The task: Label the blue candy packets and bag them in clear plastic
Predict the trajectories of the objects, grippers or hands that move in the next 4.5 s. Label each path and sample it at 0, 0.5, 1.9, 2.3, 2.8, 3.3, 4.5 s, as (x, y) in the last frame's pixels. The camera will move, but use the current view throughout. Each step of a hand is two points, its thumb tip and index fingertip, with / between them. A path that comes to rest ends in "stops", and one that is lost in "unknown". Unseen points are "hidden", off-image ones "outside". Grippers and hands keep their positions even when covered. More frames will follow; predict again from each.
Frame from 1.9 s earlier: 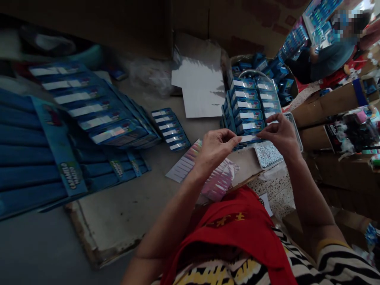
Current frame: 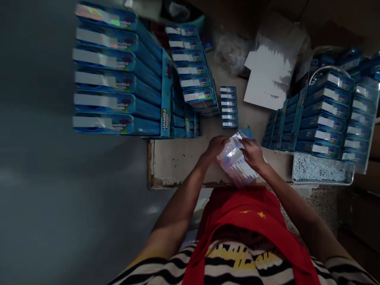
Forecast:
holographic sticker sheet: (239, 161) (231, 163) (228, 164) (228, 162) (231, 159) stops
tray of blue candy packets: (325, 117) (325, 117) (325, 117) (325, 117) (325, 117) (325, 117) (313, 114)
holographic label strip: (321, 149) (321, 149) (321, 149) (321, 149) (321, 149) (321, 149) (303, 138)
holographic label strip: hidden hidden hidden hidden (251, 163) (288, 184) (309, 191)
left hand: (229, 140)/(228, 144) (225, 143)/(221, 147) (222, 140)/(224, 142) (221, 138)/(223, 141) (237, 142)/(240, 144) (280, 179)/(276, 178) (308, 137)/(289, 115)
right hand: (242, 148)/(237, 142) (234, 152)/(229, 144) (232, 151)/(225, 142) (232, 153)/(231, 152) (251, 164)/(255, 165) (297, 189)/(295, 190) (321, 194)/(317, 196)

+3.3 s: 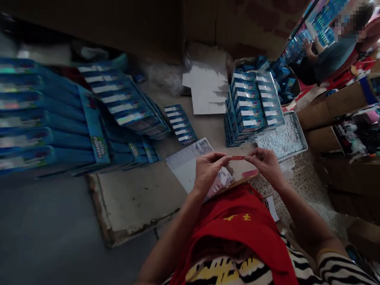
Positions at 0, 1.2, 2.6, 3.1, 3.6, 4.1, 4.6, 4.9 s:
tray of blue candy packets: (247, 103) (239, 100) hidden (104, 108) stops
tray of blue candy packets: hidden hidden (236, 114) (236, 114) (236, 116) (229, 123) (210, 165) (207, 167)
holographic label strip: (250, 123) (235, 120) hidden (77, 103) (77, 103) (77, 103) (77, 103) hidden
holographic label strip: (237, 158) (265, 159) (236, 160) (245, 159) (245, 161) (245, 162) (226, 165) (213, 159)
left hand: (230, 156)/(228, 158) (236, 117)/(224, 109) unknown
right hand: (243, 156)/(246, 160) (272, 157)/(273, 161) (238, 159)/(242, 162) (252, 158)/(254, 162) (252, 159)/(254, 165) (251, 162)/(255, 167) (227, 162)/(233, 165) (213, 159)/(219, 161)

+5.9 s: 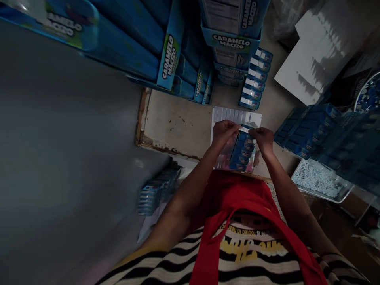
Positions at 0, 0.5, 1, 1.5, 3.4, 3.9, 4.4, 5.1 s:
tray of blue candy packets: (243, 148) (243, 148) (243, 148) (243, 148) (245, 149) (211, 141) (172, 132) (171, 133)
holographic label strip: (245, 129) (245, 129) (248, 130) (247, 130) (248, 132) (208, 122) (163, 111) (162, 110)
holographic label strip: hidden hidden (233, 129) (253, 143) (245, 139) (207, 131) (165, 122) (163, 121)
left hand: (242, 124)/(237, 126) (242, 125)/(237, 126) (235, 126)/(230, 124) (249, 141)/(244, 142) (247, 141)/(245, 137) unknown
right hand: (249, 129)/(249, 133) (250, 130)/(254, 134) (256, 128)/(264, 135) (254, 129)/(260, 136) (249, 146)/(245, 139) unknown

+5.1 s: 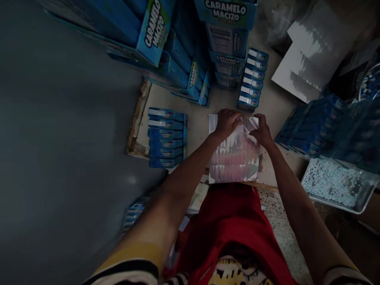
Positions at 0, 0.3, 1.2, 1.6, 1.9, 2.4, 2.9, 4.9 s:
holographic sticker sheet: (235, 150) (236, 155) (233, 158) (231, 159) (231, 152) stops
holographic label strip: hidden hidden hidden hidden (245, 146) (207, 154) (153, 131) (156, 132)
holographic label strip: hidden hidden hidden hidden hidden (214, 162) hidden (170, 145)
left hand: (242, 119)/(240, 115) (241, 124)/(241, 121) (235, 125)/(238, 127) (233, 126)/(234, 129) (232, 120)/(233, 119) (196, 150)/(201, 152) (141, 128)/(144, 131) (136, 133)/(134, 133)
right hand: (252, 132)/(254, 115) (250, 132)/(253, 116) (242, 126)/(240, 120) (240, 140)/(237, 135) (241, 144)/(242, 146) (207, 154)/(216, 154) (157, 129)/(166, 130) (157, 122)/(177, 130)

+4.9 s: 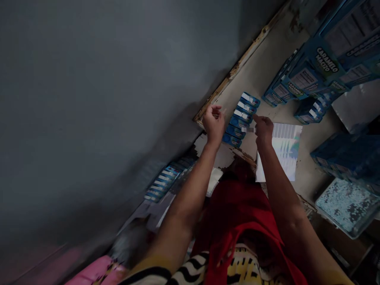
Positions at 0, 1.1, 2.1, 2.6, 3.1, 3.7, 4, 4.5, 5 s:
holographic sticker sheet: (279, 152) (279, 152) (279, 152) (280, 153) (271, 159) stops
holographic label strip: (249, 130) (236, 122) stops
left hand: (227, 111)/(223, 110) (230, 116)/(229, 118) unknown
right hand: (254, 109)/(259, 120) (244, 122)/(250, 120) (241, 121)/(253, 122) (280, 142)/(282, 141) (291, 146)/(290, 142) (295, 139)/(292, 131) (292, 137)/(287, 132) (297, 153)/(295, 154) (295, 149)/(295, 148)

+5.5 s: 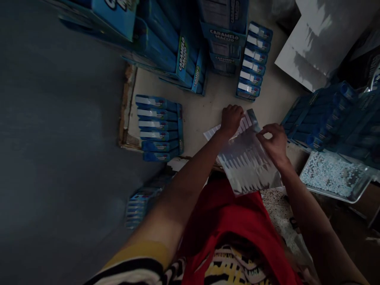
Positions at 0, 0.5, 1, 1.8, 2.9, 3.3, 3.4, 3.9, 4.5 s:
holographic sticker sheet: (245, 156) (235, 153) (236, 155) (231, 154) (231, 154) (231, 154) (231, 154) (232, 154) (236, 156)
holographic label strip: (255, 127) (254, 141) (253, 151) (151, 155) (155, 141) (161, 141) (157, 143) (151, 145) (151, 145)
left hand: (243, 116)/(243, 116) (248, 144)/(256, 134) (231, 136)/(243, 139) (135, 154)/(138, 158) (144, 138)/(140, 142) (153, 134)/(148, 139) (149, 138)/(139, 141) (250, 125)/(247, 120) (246, 121)/(248, 123)
right hand: (260, 133)/(259, 135) (261, 146)/(260, 148) (260, 158)/(260, 160) (153, 152)/(166, 154) (156, 141)/(168, 144) (163, 141)/(176, 138) (165, 144)/(173, 139) (246, 144)/(251, 137) (254, 125)/(251, 118)

